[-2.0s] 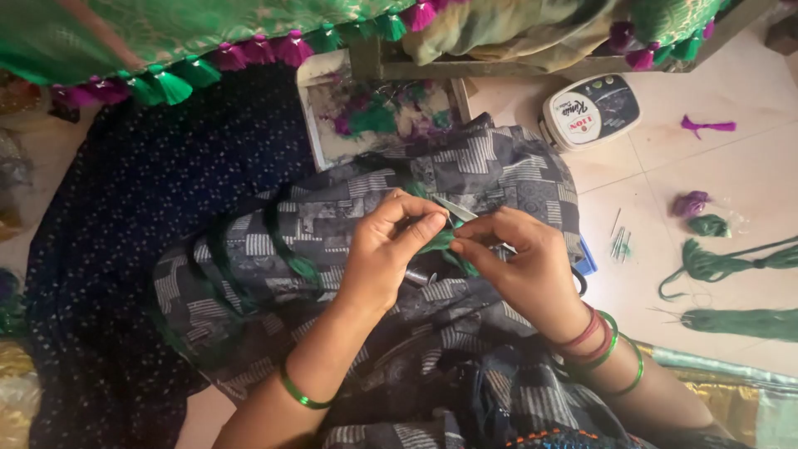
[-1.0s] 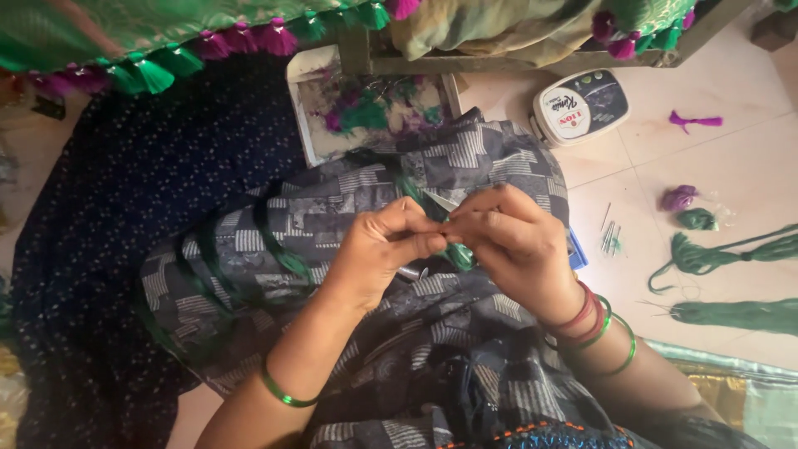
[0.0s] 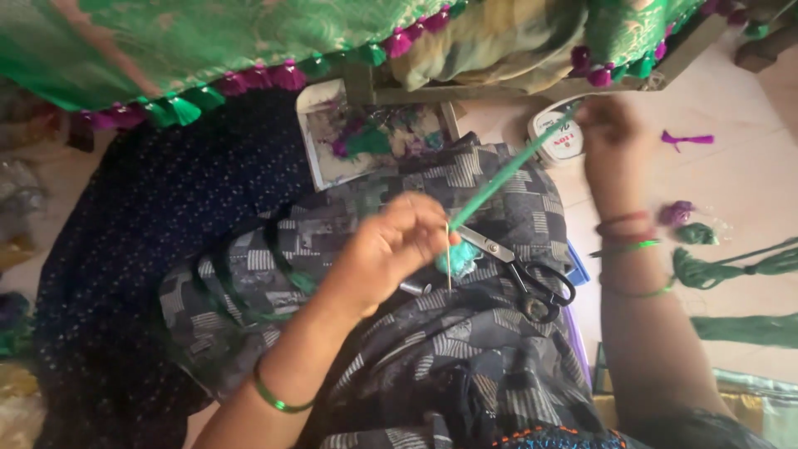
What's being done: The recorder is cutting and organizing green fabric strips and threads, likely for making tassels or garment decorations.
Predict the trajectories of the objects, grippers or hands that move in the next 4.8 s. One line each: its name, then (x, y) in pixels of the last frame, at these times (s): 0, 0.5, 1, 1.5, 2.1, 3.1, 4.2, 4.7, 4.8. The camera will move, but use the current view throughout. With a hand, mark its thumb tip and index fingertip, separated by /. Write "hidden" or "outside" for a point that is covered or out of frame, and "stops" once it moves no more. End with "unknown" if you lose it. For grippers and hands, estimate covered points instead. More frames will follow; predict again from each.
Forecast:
blue comb: (576, 264) (576, 264) (576, 264) (576, 264) (576, 264) (576, 264) (576, 264) (572, 195) (513, 211)
green thread strand bundle: (505, 175) (385, 189) (427, 142) (614, 244) (780, 349) hidden hidden hidden hidden
green thread strand bundle: (278, 256) hidden hidden hidden hidden (282, 236) (492, 210) (477, 222) (462, 227)
long metal needle: (449, 259) (374, 105) (438, 175) hidden hidden hidden hidden hidden hidden
left hand: (444, 242)/(447, 238) (340, 51)/(361, 77) (358, 108)/(456, 124) (412, 247)/(415, 261) (362, 204)/(363, 215) (338, 286)/(306, 286) (395, 236)/(390, 231) (404, 247)/(403, 249) (408, 245)/(409, 249)
right hand: (590, 125)/(584, 109) (450, 176)/(454, 158) (476, 184)/(477, 172) outside (780, 359)/(774, 357) (359, 261)/(332, 253) (601, 192)/(596, 197) (590, 231)/(600, 232) (559, 242)/(561, 237)

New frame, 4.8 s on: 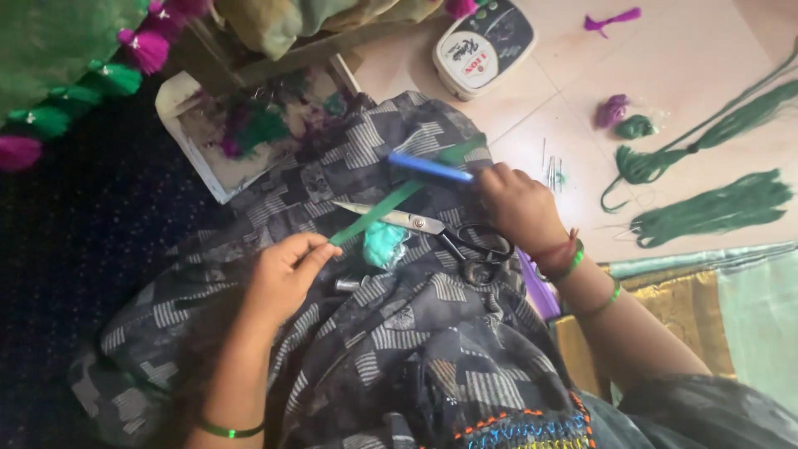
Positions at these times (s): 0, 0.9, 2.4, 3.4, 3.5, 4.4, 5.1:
black-handled scissors: (429, 226) (429, 226) (429, 226) (430, 221) (452, 223) (404, 235) (379, 207)
blue comb: (436, 170) (517, 134) hidden (502, 188) stops
green thread strand bundle: (387, 206) (362, 217) (283, 225) (188, 272) (185, 275) (182, 287) (251, 271)
left hand: (329, 251)/(334, 253) (273, 270)/(282, 271) (244, 231)/(210, 209) (308, 190)/(303, 192) (301, 184)/(299, 187) (291, 194)/(295, 198) (406, 329)/(406, 330)
right hand: (490, 189)/(490, 183) (522, 171)/(531, 179) (370, 204)/(374, 209) (479, 267)/(469, 229) (500, 273)/(491, 236) (446, 285)/(451, 272) (540, 131)/(546, 121)

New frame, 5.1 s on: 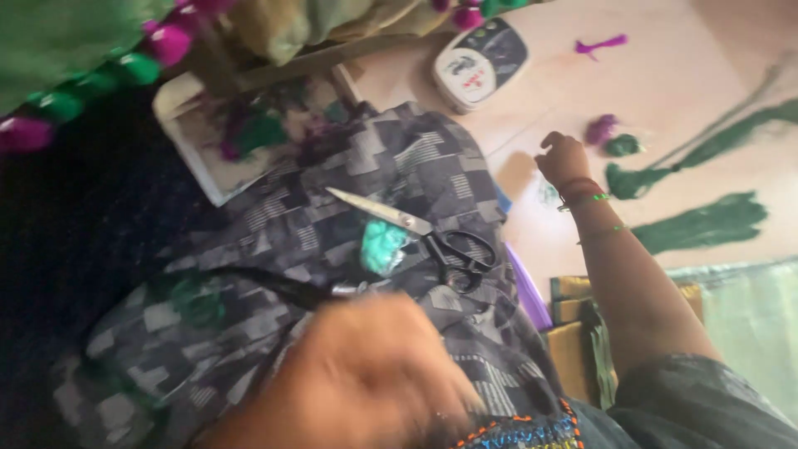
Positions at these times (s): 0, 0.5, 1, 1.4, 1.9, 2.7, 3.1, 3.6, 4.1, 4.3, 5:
green thread strand bundle: (262, 281) (320, 297) (342, 281) (364, 267) (367, 274) (367, 277) (373, 277) (381, 270) (411, 171) (283, 207) (545, 220)
long metal needle: hidden hidden (500, 113) (388, 225) (366, 235) (362, 246) (363, 262) (364, 264) (365, 266) (300, 243) hidden
left hand: (413, 345)/(414, 346) (446, 367)/(450, 363) unknown
right hand: (537, 153)/(543, 144) (532, 146)/(542, 136) (511, 109)/(509, 104) (410, 220)/(396, 207) (378, 250)/(375, 237) (374, 256)/(371, 248) (367, 240)/(361, 232) (379, 220)/(362, 193) (479, 100)/(478, 83) (417, 148)/(413, 110) outside

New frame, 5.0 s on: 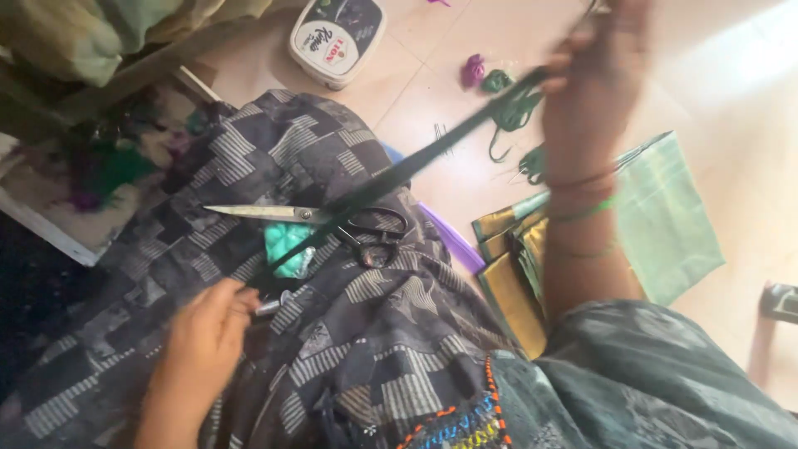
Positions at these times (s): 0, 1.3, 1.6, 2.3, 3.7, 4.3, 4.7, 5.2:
blue comb: hidden hidden hidden (373, 158) (309, 117) (357, 86) (315, 138) (337, 154)
green thread strand bundle: hidden outside outside (250, 193) (253, 237) (244, 230) (230, 249) (203, 263)
left hand: (243, 301)/(247, 295) outside (109, 424)/(107, 423) (170, 296)/(182, 300) (172, 330)/(185, 331) (152, 345)/(167, 345) (135, 353)/(151, 349) (134, 355)/(153, 358)

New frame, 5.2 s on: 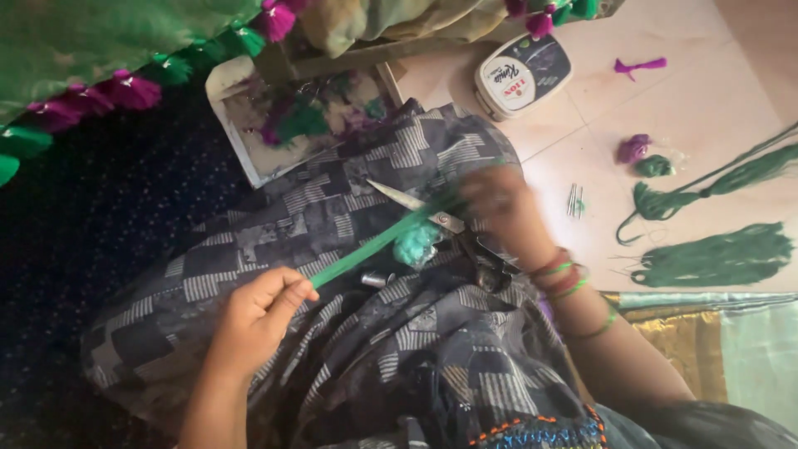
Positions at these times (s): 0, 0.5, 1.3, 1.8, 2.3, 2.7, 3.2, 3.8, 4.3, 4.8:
black-handled scissors: (449, 222) (449, 222) (449, 222) (449, 222) (473, 233) (462, 250) (440, 253) (450, 235) (456, 218) (456, 218)
blue comb: (517, 201) (539, 223) stops
green thread strand bundle: (380, 241) (270, 276) (218, 278) (232, 261) (201, 277) (194, 281) (186, 287) (336, 230) (373, 208) (393, 219)
left hand: (305, 287)/(311, 296) (126, 318)/(140, 315) (407, 223)/(402, 198) (415, 231)/(416, 222) (354, 191)/(348, 191) (339, 182)/(345, 180) (350, 195)/(352, 197) (352, 206)/(353, 203) (376, 211)/(375, 204) (390, 223)/(390, 215)
right hand: (478, 201)/(471, 186) (389, 246)/(386, 251) (407, 224)/(401, 217) (435, 218)/(434, 219) (518, 290)/(516, 255) (497, 316)/(494, 287) (461, 320)/(466, 296) (512, 269)/(502, 244) (571, 194)/(572, 186) (577, 185)/(574, 184)

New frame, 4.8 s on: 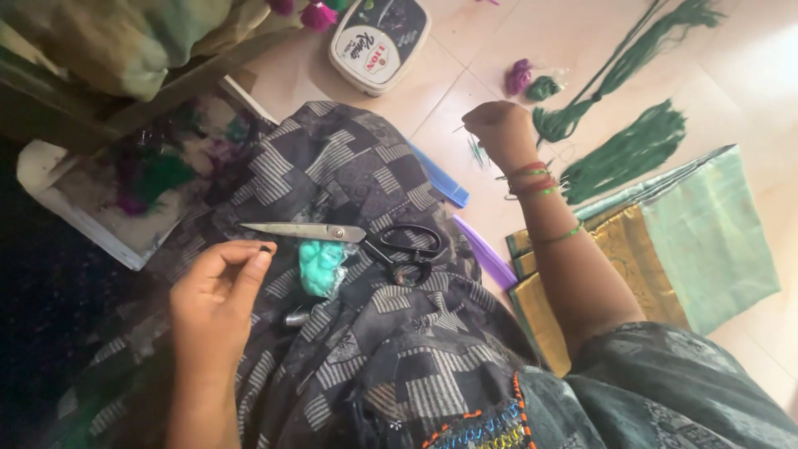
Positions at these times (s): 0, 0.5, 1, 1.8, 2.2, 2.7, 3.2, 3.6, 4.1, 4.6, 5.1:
green thread strand bundle: (264, 251) (233, 370) (239, 361) (248, 349) (246, 347) (246, 348) (271, 333) (274, 327) (341, 155) outside (149, 331)
long metal needle: hidden hidden (430, 121) (266, 279) (260, 287) (260, 293) hidden hidden hidden outside hidden
left hand: (262, 257)/(260, 248) (403, 362)/(405, 359) unknown
right hand: (471, 127)/(469, 127) (464, 135)/(463, 131) (433, 119)/(435, 71) (279, 287)/(275, 273) (273, 293)/(271, 283) (272, 302)/(267, 288) (277, 270)/(258, 273) (271, 261)/(249, 254) outside (294, 166)/(288, 156) (114, 312)/(64, 333)

